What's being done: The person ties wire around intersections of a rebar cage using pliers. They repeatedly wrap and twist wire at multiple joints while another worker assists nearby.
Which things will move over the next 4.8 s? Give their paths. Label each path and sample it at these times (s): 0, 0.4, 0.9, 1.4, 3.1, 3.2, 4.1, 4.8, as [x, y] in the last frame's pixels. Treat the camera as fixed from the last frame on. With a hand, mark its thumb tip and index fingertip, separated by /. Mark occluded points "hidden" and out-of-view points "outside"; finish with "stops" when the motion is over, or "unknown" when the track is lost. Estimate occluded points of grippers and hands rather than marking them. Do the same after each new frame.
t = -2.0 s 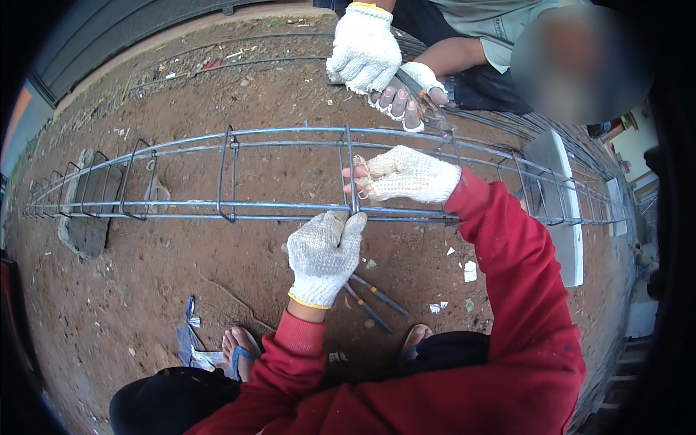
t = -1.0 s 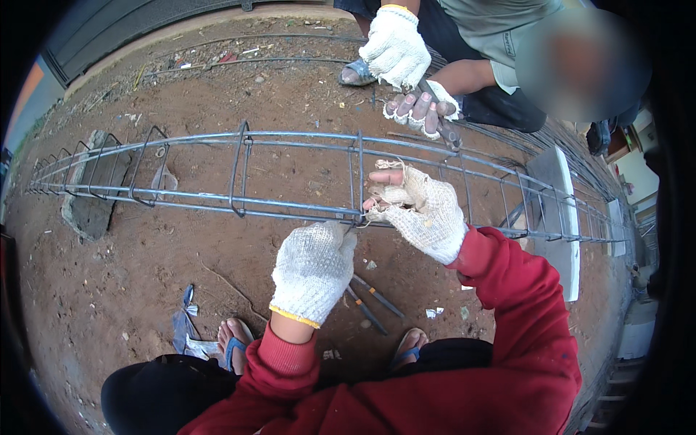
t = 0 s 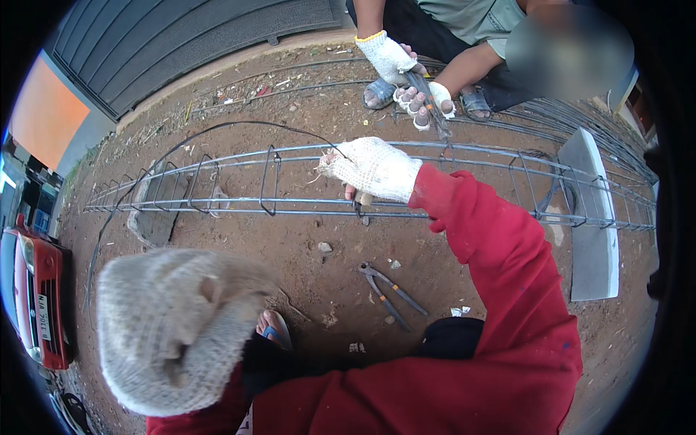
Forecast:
pliers with orange and grey handles: [382, 288] [382, 288] [382, 288] [382, 288] hidden hidden [384, 297] [381, 255]
length of thin tie wire: [201, 132] [262, 301] [390, 316] [251, 157] [362, 305] [371, 321] [382, 242] [382, 242]
left hand: [280, 270]/[279, 254] [343, 224]/[365, 208] [347, 222]/[359, 220] [344, 226]/[357, 226] [287, 187]/[266, 202] [256, 191]/[242, 211] [372, 297]/[363, 291] [408, 267]/[440, 278]
right hand: [324, 159]/[335, 179] [346, 235]/[343, 216] [364, 274]/[352, 252] [325, 183]/[308, 178] [338, 286]/[318, 264] [357, 289]/[341, 265] [371, 305]/[393, 306] [359, 288]/[386, 280]

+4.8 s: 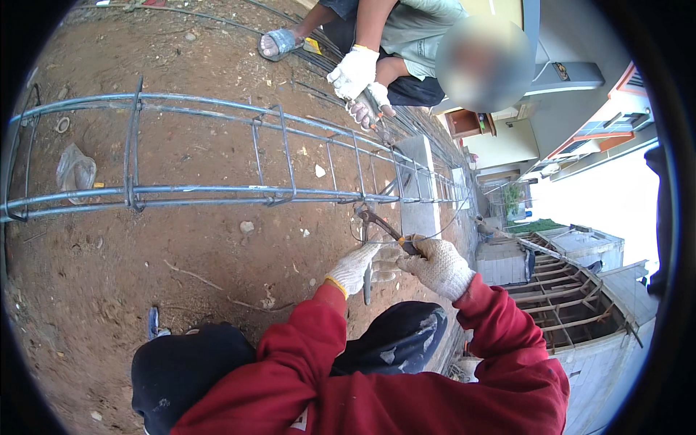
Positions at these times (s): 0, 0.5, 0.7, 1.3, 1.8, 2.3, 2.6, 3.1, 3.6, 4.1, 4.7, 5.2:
pliers with orange and grey handles: [383, 236] [389, 235] [393, 234] [391, 245] [358, 250] [368, 247] [371, 244] [375, 251] [384, 250] [378, 252] [383, 254] [389, 250]
length of thin tie wire: [419, 238] [419, 238] [419, 238] [375, 235] [342, 237] [350, 245] [349, 248] [355, 250] [364, 253] [365, 254] [373, 231] [381, 225]
left hand: [375, 239]/[389, 243] [395, 221]/[420, 226] [398, 218]/[422, 218] [403, 240]/[410, 237] [372, 253]/[376, 256] [366, 259]/[374, 256] [368, 241]/[382, 239] [389, 246]/[396, 241] [397, 241]/[406, 241] [388, 244]/[394, 249] [387, 235]/[386, 222] [400, 228]/[401, 235]
right hand: [401, 263]/[406, 253] [408, 252]/[409, 259] [410, 250]/[415, 263] [389, 285]/[390, 266] [354, 279]/[356, 267] [370, 291]/[372, 265] [379, 291]/[376, 272] [368, 290]/[367, 275] [391, 285]/[389, 274] [358, 286]/[386, 259] [390, 277]/[390, 270] [397, 275]/[397, 271]

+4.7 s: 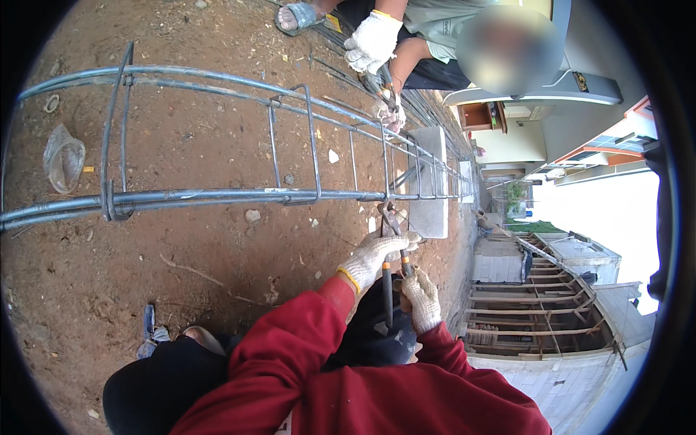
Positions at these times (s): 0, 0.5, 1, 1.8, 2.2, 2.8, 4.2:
pliers with orange and grey handles: [395, 252] [401, 248] [398, 246] [374, 243] [399, 252] [410, 248] [404, 248]
length of thin tie wire: [389, 231] [399, 226] [411, 220] hidden hidden hidden hidden
left hand: [405, 237]/[402, 221] [419, 231]/[419, 238] [420, 236]/[407, 247] [389, 246]/[391, 226] [414, 244]/[414, 212] [420, 228]/[417, 217] [415, 227]/[416, 216]
right hand: [403, 280]/[402, 272] [410, 279]/[410, 274] [390, 296]/[402, 275] [347, 267]/[348, 274] [402, 288]/[395, 297] [419, 278]/[434, 265] [409, 302]/[407, 294]

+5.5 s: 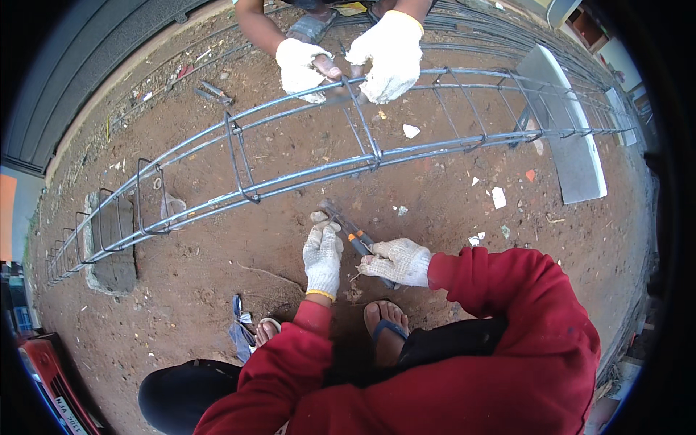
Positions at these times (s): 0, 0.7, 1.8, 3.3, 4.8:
length of thin tie wire: hidden [333, 234] [325, 261] [321, 276] [271, 256]
left hand: [332, 228]/[340, 227] [331, 237]/[337, 233] [323, 262]/[330, 262] [291, 190]/[305, 183] [276, 189]/[289, 204]
right hand: [366, 259]/[374, 256] [359, 217]/[355, 190] [347, 228]/[332, 226] [255, 151]/[267, 138] [231, 149]/[238, 160]

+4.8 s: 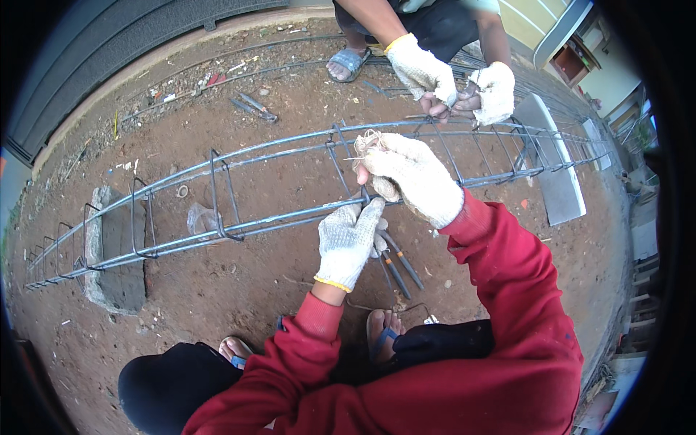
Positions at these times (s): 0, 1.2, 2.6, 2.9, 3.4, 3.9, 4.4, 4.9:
length of thin tie wire: [381, 261] [384, 263] [386, 260] [384, 260] [380, 252] [386, 253] [409, 276] [385, 265]
left hand: [377, 202]/[380, 218] [370, 205]/[371, 229] [374, 204]/[368, 220] [371, 207]/[367, 218] [374, 207]/[369, 222] [375, 210]/[372, 218] [375, 211]/[386, 215] [334, 197]/[367, 206]
right hand: [373, 158]/[369, 170] [412, 215]/[402, 207] [396, 214]/[394, 195] [384, 186]/[370, 177] [364, 189]/[357, 187] [375, 188]/[371, 175] [395, 223]/[377, 187] [378, 219]/[372, 184]

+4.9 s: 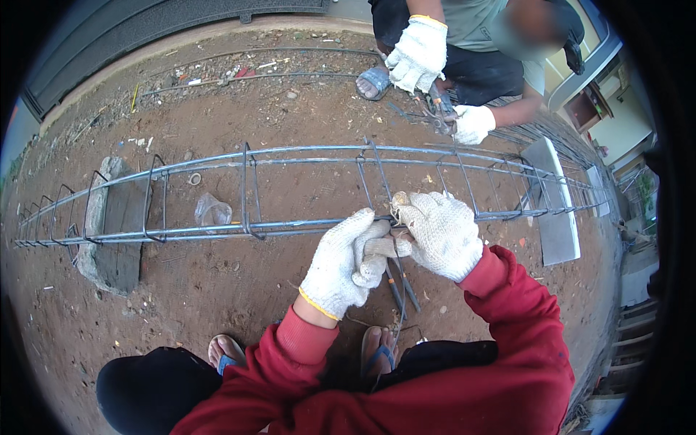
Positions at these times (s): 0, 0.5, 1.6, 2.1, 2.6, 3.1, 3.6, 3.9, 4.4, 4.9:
pliers with orange and grey handles: [398, 281] [398, 281] [398, 281] [398, 281] [398, 281] [398, 281] [398, 281] [387, 257] [425, 263] [381, 236]
length of thin tie wire: [401, 283] [440, 154] [438, 143] [393, 219] [397, 223] [464, 277] [426, 292] [429, 291] [482, 285] [485, 271]
left hand: [363, 212]/[392, 225] [388, 225]/[391, 221] [395, 220]/[400, 210] [397, 222]/[401, 217] [389, 223]/[395, 227] [426, 246]/[438, 240] [439, 257]/[447, 258] [421, 261]/[411, 254] [484, 262]/[491, 250] [481, 235]/[493, 213]
right hand: [399, 239]/[399, 205] [405, 211]/[419, 209] [426, 241]/[409, 225] [415, 225]/[395, 216] [408, 227]/[399, 213] [465, 198]/[466, 199] [435, 286]/[437, 275] [419, 282]/[420, 273] [526, 263]/[521, 237] [471, 182]/[456, 168]

